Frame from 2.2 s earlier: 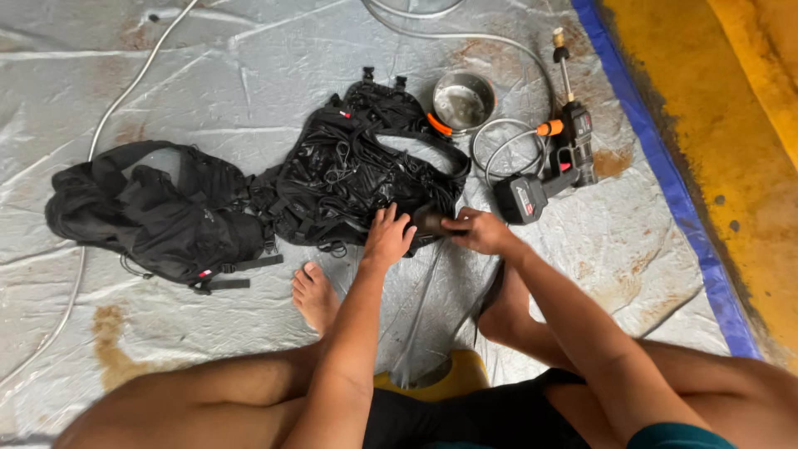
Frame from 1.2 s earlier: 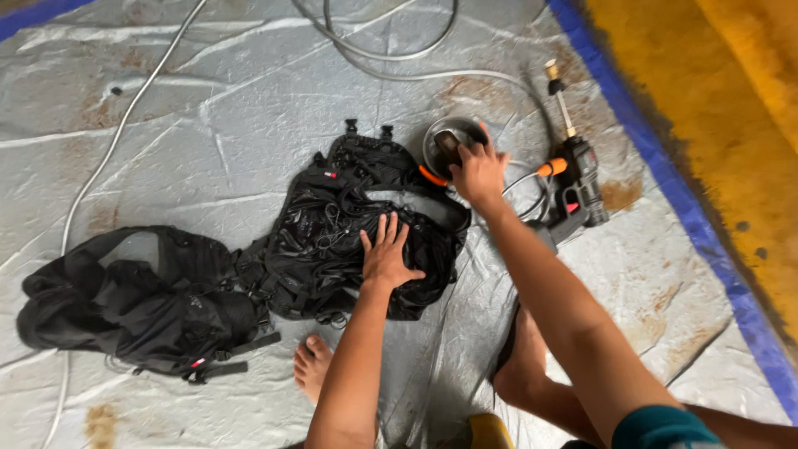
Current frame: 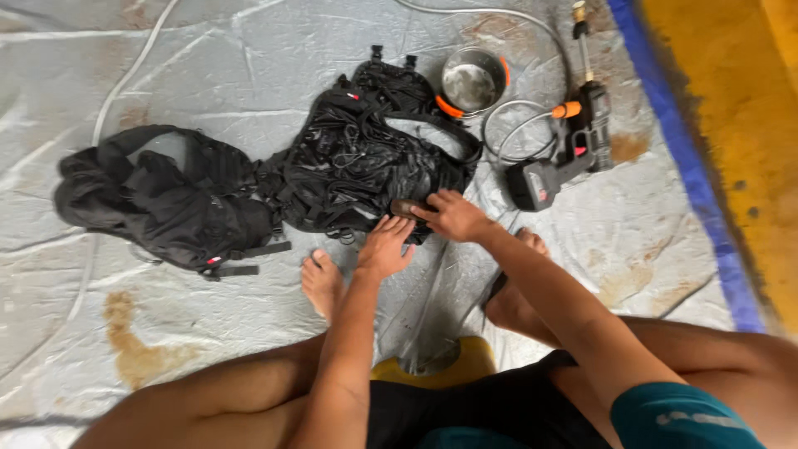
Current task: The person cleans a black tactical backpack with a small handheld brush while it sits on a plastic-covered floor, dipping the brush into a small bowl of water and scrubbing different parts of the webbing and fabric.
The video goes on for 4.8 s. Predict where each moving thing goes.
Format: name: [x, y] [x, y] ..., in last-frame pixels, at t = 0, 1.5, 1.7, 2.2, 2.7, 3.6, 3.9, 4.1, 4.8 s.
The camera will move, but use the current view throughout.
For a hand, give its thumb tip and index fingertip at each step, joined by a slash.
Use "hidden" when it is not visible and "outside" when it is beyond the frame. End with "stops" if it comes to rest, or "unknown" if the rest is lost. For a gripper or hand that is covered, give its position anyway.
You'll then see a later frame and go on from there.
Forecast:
small brown scrub brush: [411, 210] [436, 215] [470, 164] [444, 169] [411, 184] [431, 205] [436, 197] [445, 185] [440, 183]
left hand: [414, 247]/[414, 219] [418, 226]/[412, 208] [406, 215]/[397, 191] [420, 223]/[409, 195] [394, 197]/[383, 203] [392, 203]/[381, 205] [395, 209]/[410, 205] [394, 207]/[419, 200] [392, 213]/[401, 204]
right hand: [424, 223]/[412, 211] [451, 230]/[435, 217] [471, 189]/[474, 161] [448, 195]/[450, 172] [424, 206]/[413, 187] [450, 224]/[434, 207] [449, 214]/[436, 197] [452, 209]/[443, 185] [445, 211]/[435, 187]

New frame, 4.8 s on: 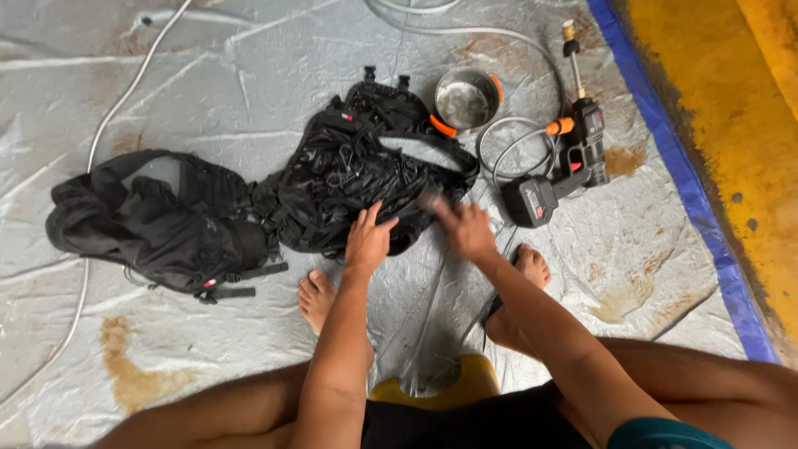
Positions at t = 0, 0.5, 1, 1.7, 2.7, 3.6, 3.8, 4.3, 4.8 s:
small brown scrub brush: [435, 202] [409, 230] [432, 207] [441, 201] [439, 202] [478, 232] stops
wet black tactical backpack with webbing: [363, 175] [362, 177] [363, 181] [362, 177] [363, 180] [363, 179] [365, 179] [378, 196] [386, 212]
left hand: [387, 231]/[396, 222] [392, 242]/[388, 220] [392, 244]/[393, 221] [411, 238]/[395, 241] [411, 238]/[407, 239] [352, 182]/[343, 174] [321, 188]/[305, 164] [374, 233]/[359, 224] [409, 183]/[394, 144]
right hand: [441, 227]/[430, 205] [438, 236]/[422, 216] [438, 233]/[426, 206] [446, 225]/[436, 199] [450, 225]/[436, 202] [427, 252]/[426, 224] [380, 252]/[401, 224] [361, 189]/[348, 178] [397, 228]/[385, 221]

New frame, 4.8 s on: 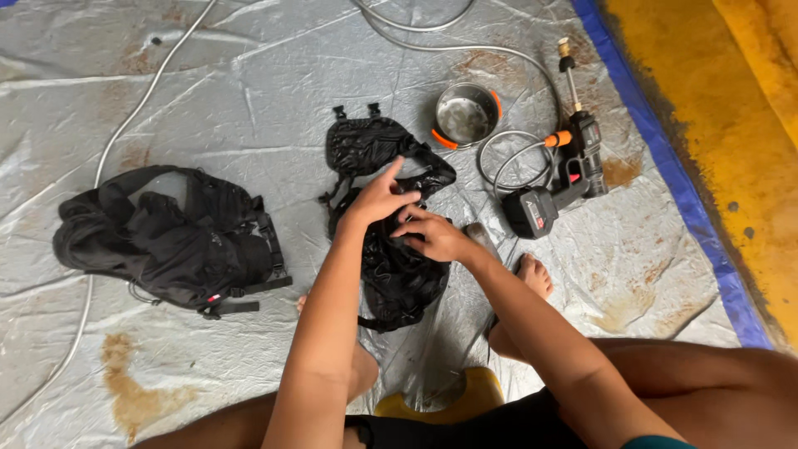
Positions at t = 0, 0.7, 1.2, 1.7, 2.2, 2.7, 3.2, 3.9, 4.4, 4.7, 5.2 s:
small brown scrub brush: [481, 241] [481, 241] [481, 241] hidden hidden hidden hidden [464, 119] [465, 105] [369, 176] [371, 182]
wet black tactical backpack with webbing: [394, 227] [402, 235] [358, 266] [373, 230] [363, 229] stops
left hand: [417, 198]/[401, 160] [400, 194]/[398, 184] [328, 200]/[339, 187] [380, 220]/[381, 185] [386, 176]/[388, 163] [377, 222]/[360, 179] [377, 215]/[381, 190] [394, 225]/[381, 192] [379, 210]/[365, 186] [378, 219]/[366, 200] [375, 223]/[369, 201]
right hand: [405, 242]/[393, 235] [441, 200]/[453, 190] [445, 262]/[438, 261] [426, 201]/[433, 195] [424, 196]/[415, 188] [412, 235]/[412, 198] [467, 247]/[480, 225] [456, 132]/[468, 110] [457, 119]/[468, 99] [372, 189]/[365, 171] [382, 195]/[365, 177]

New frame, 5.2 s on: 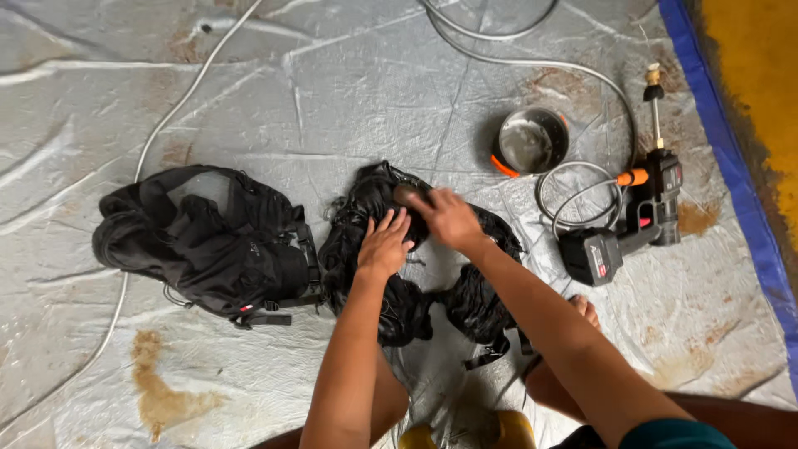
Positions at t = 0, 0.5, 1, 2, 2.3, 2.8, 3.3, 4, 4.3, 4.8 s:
small brown scrub brush: [413, 198] [421, 219] [434, 216] [419, 220] [431, 212] [437, 213] [462, 215] [475, 212] [482, 222] [474, 235]
wet black tactical backpack with webbing: [401, 257] [401, 257] [401, 257] [401, 257] [401, 257] [401, 257] [398, 243] [408, 199] stops
left hand: [412, 242]/[408, 218] [410, 244]/[404, 217] [403, 233]/[401, 205] [403, 235]/[399, 197] [404, 235]/[397, 197] [404, 231]/[396, 194] [406, 226]/[391, 204] [461, 221]/[454, 203] [455, 257]/[442, 229] [449, 266]/[441, 268]
right hand: [424, 215]/[409, 195] [432, 242]/[421, 218] [441, 243]/[433, 216] [430, 245]/[419, 218] [437, 234]/[430, 207] [441, 239]/[436, 208] [463, 240]/[476, 212] [472, 231]/[486, 212] [476, 240]/[493, 222] [467, 253]/[483, 236]

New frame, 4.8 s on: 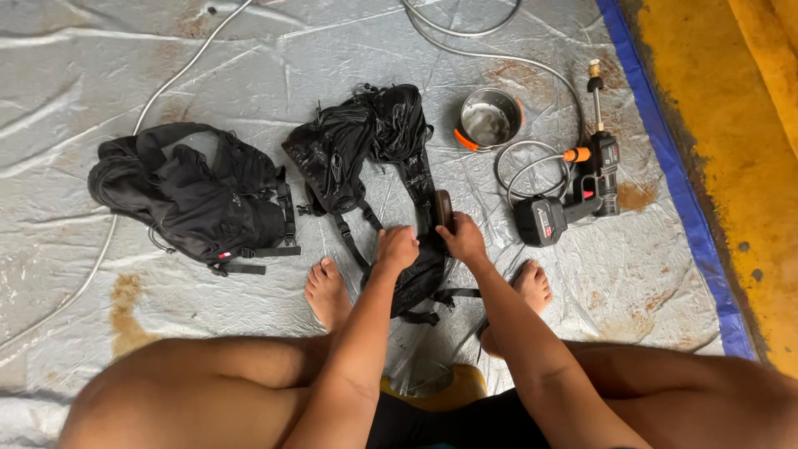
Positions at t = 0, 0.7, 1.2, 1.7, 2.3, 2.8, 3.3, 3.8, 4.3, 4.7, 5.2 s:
small brown scrub brush: [444, 212] [436, 196] [408, 162] [415, 173] [404, 201] [410, 201] [407, 200] [426, 183] [411, 178] [399, 180] [433, 169]
left hand: [420, 239]/[412, 242] [418, 245]/[415, 210] [424, 235]/[409, 206] [425, 245]/[414, 217] [430, 256]/[417, 219] [429, 255]/[417, 220] [424, 254]/[419, 218] [418, 224]/[413, 192] [412, 231]/[424, 204] [414, 227]/[424, 199] [407, 234]/[418, 199]
right hand: [436, 227]/[452, 215] [435, 210]/[446, 192] [420, 180]/[405, 159] [418, 193]/[408, 171] [415, 205]/[397, 205] [425, 210]/[405, 210] [422, 206]/[401, 208] [430, 203]/[422, 178] [431, 189]/[410, 186] [420, 186]/[397, 184] [444, 186]/[429, 165]

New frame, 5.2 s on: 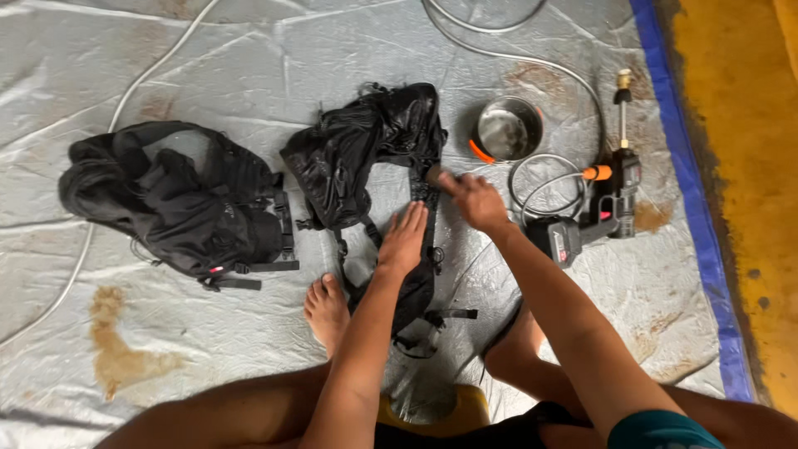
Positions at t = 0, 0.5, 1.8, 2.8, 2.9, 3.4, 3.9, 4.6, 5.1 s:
small brown scrub brush: [443, 180] [449, 178] [451, 185] [433, 175] [413, 211] [416, 209] [445, 179] [445, 177] [443, 172]
left hand: [412, 246]/[424, 210] [411, 245]/[412, 219] [431, 265]/[422, 236] [409, 269]/[421, 236] stops
right hand: [453, 198]/[439, 175] [455, 198]/[443, 172] [453, 206]/[448, 181] [438, 195]/[429, 180] [425, 224]/[408, 220] [431, 225]/[411, 219] [447, 203]/[440, 173] [440, 200]/[439, 168] [441, 193]/[437, 161]

